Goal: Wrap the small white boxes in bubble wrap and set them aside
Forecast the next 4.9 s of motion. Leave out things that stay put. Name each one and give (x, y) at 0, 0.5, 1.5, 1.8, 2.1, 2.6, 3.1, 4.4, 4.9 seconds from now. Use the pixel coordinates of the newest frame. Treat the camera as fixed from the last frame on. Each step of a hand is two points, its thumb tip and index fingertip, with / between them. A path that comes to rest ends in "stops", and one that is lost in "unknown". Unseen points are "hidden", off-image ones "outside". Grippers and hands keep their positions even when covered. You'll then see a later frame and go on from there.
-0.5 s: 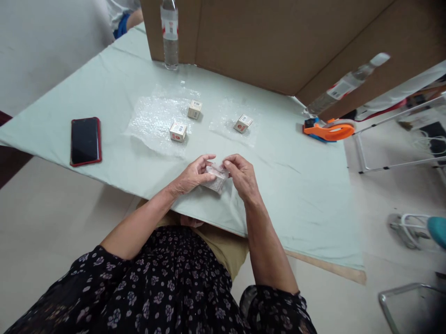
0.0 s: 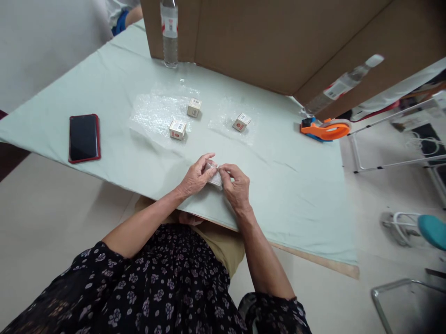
small white box in bubble wrap: (215, 175) (215, 178) (242, 171) (287, 151) (285, 148) (283, 148) (288, 146) stops
small white printed box: (242, 122) (242, 122) (242, 122) (242, 122) (242, 122) (242, 122) (242, 122) (227, 184) (228, 182)
small bubble wrap sheet: (233, 122) (233, 122) (233, 122) (233, 122) (233, 122) (233, 122) (233, 122) (228, 176) (226, 180)
left hand: (217, 170)/(215, 155) (216, 173)/(215, 155) (210, 177)/(207, 159) (205, 185)/(211, 173) (205, 185)/(212, 177) (205, 185)/(211, 178) (204, 185)/(210, 177) (212, 196)/(209, 200) (211, 201)/(209, 205)
right hand: (222, 170)/(217, 171) (219, 170)/(215, 171) (239, 177)/(241, 169) (286, 155)/(289, 148) (286, 151)/(286, 143) (286, 150)/(288, 143) (281, 145)/(282, 138) (228, 191)/(229, 177) (229, 189)/(231, 177)

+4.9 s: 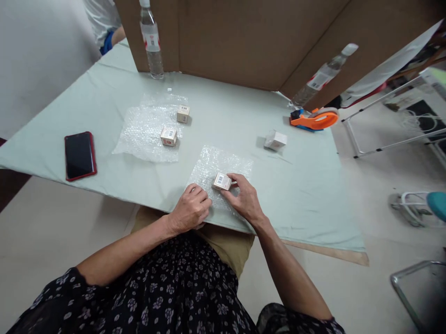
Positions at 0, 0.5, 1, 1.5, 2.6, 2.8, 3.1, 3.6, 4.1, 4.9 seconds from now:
small white printed box: (222, 183) (225, 180) (227, 181) (221, 185) (214, 189) (212, 189) (211, 190) (213, 189) (222, 194) (225, 198)
small bubble wrap sheet: (221, 181) (225, 174) (226, 171) (224, 174) (223, 177) (223, 176) (220, 177) (228, 176) (233, 179) (229, 184)
left hand: (208, 203)/(206, 207) (213, 192)/(216, 194) (218, 181)/(220, 183) (212, 183)/(214, 187) (207, 187)/(212, 177) (198, 179)/(203, 174) (196, 183)/(188, 175) (203, 182)/(199, 184) (211, 190)/(219, 195) (218, 195)/(218, 196)
right hand: (224, 190)/(224, 177) (224, 188)/(224, 175) (233, 184)/(234, 186) (227, 186)/(228, 189) (218, 195)/(213, 189) (218, 194)/(212, 187) (218, 193)/(211, 186) (216, 192)/(212, 187) (226, 201)/(221, 191) (233, 193)/(248, 180)

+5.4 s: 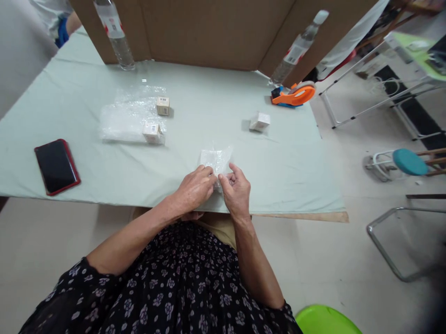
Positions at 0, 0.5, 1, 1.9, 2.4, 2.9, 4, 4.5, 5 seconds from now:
small white printed box: (217, 186) (216, 183) (215, 181) (217, 181) (217, 180) (218, 180) (213, 182) (209, 179) (214, 176)
small bubble wrap sheet: (216, 167) (214, 169) (213, 166) (216, 171) (216, 170) (217, 171) (214, 178) (209, 178) (214, 175)
left hand: (210, 183)/(213, 184) (209, 184)/(217, 170) (218, 177)/(211, 180) (214, 183)/(216, 175) (215, 183)/(219, 179) (215, 184)/(219, 178) (212, 182)/(213, 175) (208, 181)/(210, 171) (208, 186)/(209, 167)
right hand: (220, 174)/(226, 163) (217, 187)/(212, 169) (219, 189)/(215, 160) (222, 165)/(218, 171) (221, 162)/(217, 151) (214, 157)/(217, 155) (215, 165)/(217, 166) (213, 182)/(212, 181) (216, 178)/(213, 168)

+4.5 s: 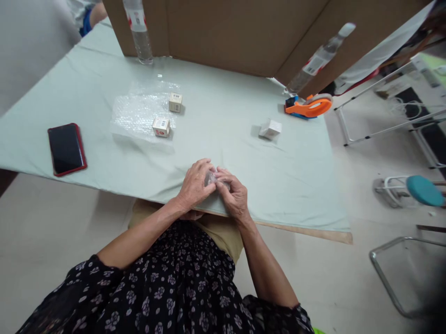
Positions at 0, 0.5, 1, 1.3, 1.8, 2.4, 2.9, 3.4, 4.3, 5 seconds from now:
right hand: (217, 183)/(216, 181) (220, 179)/(218, 169) (218, 170)/(216, 172) (219, 165)/(216, 168) (221, 161)/(221, 157) (223, 165)/(221, 168) (225, 171)/(222, 169) (219, 177)/(213, 177) (220, 173)/(216, 175) (224, 169)/(218, 170)

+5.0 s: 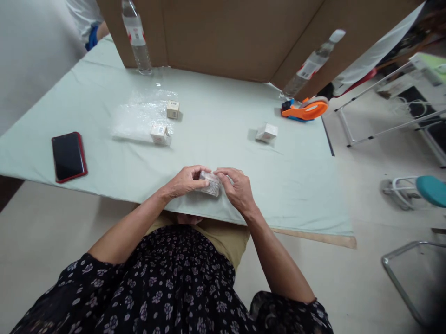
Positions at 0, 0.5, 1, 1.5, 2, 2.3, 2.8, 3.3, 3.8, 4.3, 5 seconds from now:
small white printed box: (210, 184) (228, 158) (256, 128) (253, 128) stops
small bubble wrap sheet: (210, 183) (229, 158) (256, 129) (252, 129) stops
small white printed box: (160, 134) (160, 134) (160, 134) (160, 134) (160, 134) (160, 134) (160, 134) (164, 132) (198, 145) (219, 174) (204, 178)
large bubble wrap sheet: (139, 124) (139, 124) (139, 124) (139, 124) (139, 124) (139, 124) (147, 128) (145, 139) (168, 159) (201, 177) (198, 178)
left hand: (210, 183)/(212, 173) (227, 154)/(226, 150) (257, 124)/(252, 122) (255, 122)/(247, 116) unknown
right hand: (219, 173)/(214, 174) (265, 189)/(259, 186) (268, 195)/(262, 192) (267, 196)/(262, 192) (266, 195)/(261, 191) (261, 190)/(257, 187) (180, 132)/(177, 127) (164, 137)/(164, 126) (197, 150)/(200, 136) (219, 182)/(217, 166) (204, 183)/(202, 169)

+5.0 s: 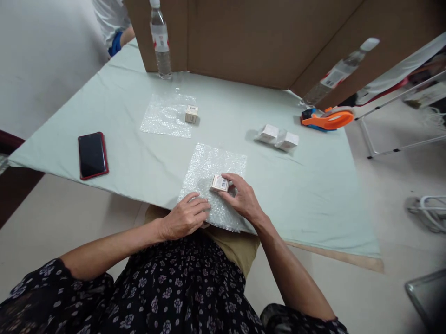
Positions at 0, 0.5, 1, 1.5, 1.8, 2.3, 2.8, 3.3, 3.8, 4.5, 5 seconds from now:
small white printed box: (220, 185) (224, 185) (221, 189) (217, 191) (212, 188) (208, 188) (207, 188) (209, 189) (218, 191) (219, 194) (220, 195)
large bubble wrap sheet: (214, 185) (219, 171) (218, 173) (216, 175) (213, 173) (211, 173) (214, 173) (222, 171) (225, 175) (224, 180) (223, 181)
left hand: (205, 216)/(208, 217) (215, 182)/(215, 184) (216, 183)/(216, 184) (216, 184)/(214, 186) (200, 177)/(197, 176) (187, 182)/(179, 180) (194, 183)/(187, 183) (208, 181)/(207, 180) (211, 188)/(213, 187) stops
right hand: (220, 190)/(219, 176) (236, 191)/(233, 182) (228, 190)/(231, 195) (233, 193)/(231, 191) (216, 193)/(212, 189) (215, 193)/(210, 185) (215, 193)/(210, 189) (214, 195)/(211, 189) (233, 196)/(231, 193) (238, 197)/(244, 197) (230, 197)/(240, 208)

